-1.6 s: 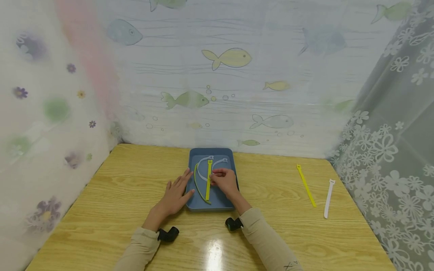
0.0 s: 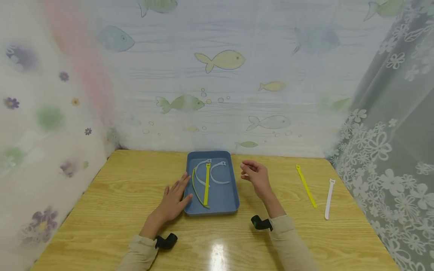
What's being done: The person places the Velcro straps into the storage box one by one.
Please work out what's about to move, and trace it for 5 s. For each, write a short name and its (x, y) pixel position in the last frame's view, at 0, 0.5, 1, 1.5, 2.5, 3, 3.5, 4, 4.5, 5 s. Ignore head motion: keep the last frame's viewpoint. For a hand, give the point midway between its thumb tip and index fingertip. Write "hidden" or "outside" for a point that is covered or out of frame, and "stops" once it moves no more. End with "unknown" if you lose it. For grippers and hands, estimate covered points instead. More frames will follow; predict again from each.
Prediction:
right hand: (240, 164) (257, 169) (277, 173) (292, 181) (303, 179) (304, 178) (304, 183) (304, 185) stops

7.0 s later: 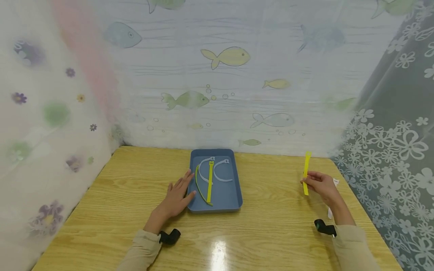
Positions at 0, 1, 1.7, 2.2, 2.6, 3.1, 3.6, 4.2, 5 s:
yellow Velcro strap: (305, 175) (301, 184) (311, 211) (306, 220) (300, 220) (287, 223) (276, 216) (256, 212) (247, 209)
left hand: (193, 182) (196, 196) (210, 239) (218, 229) (219, 219) unknown
right hand: (303, 175) (297, 184) (307, 213) (302, 218) (296, 219) (282, 223) (271, 216) (251, 210) (243, 206)

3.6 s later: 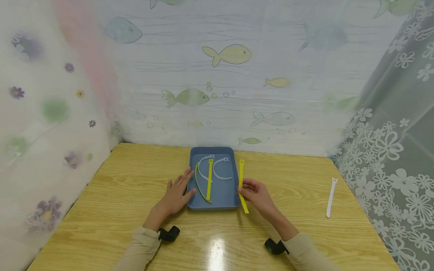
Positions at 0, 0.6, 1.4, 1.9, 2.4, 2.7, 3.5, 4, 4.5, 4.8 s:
yellow Velcro strap: (241, 187) (224, 180) (218, 177) (218, 179) (218, 184) stops
right hand: (237, 186) (221, 178) (215, 174) (215, 178) (216, 181) (216, 181) (216, 182) (215, 181) (216, 176) (218, 174)

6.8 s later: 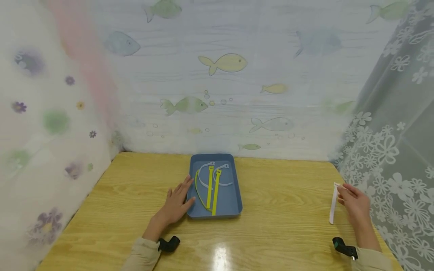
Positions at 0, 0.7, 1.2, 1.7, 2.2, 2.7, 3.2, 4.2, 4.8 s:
white Velcro strap: (334, 203) (334, 203) (334, 203) (332, 202) (332, 201) (337, 201) (335, 198) (317, 198) (298, 200)
right hand: (336, 185) (335, 199) (333, 203) (329, 206) (327, 205) (333, 203) (329, 200) (311, 197) (294, 198)

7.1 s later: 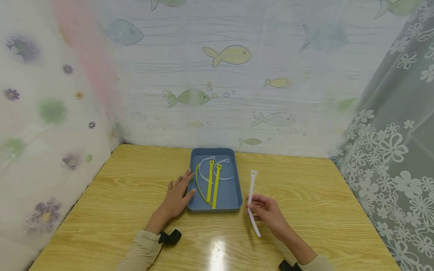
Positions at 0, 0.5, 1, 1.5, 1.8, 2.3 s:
white Velcro strap: (250, 203) (245, 209) (237, 204) (230, 195) (226, 189) (217, 175)
right hand: (245, 202) (241, 208) (233, 203) (226, 194) (222, 189) (214, 175)

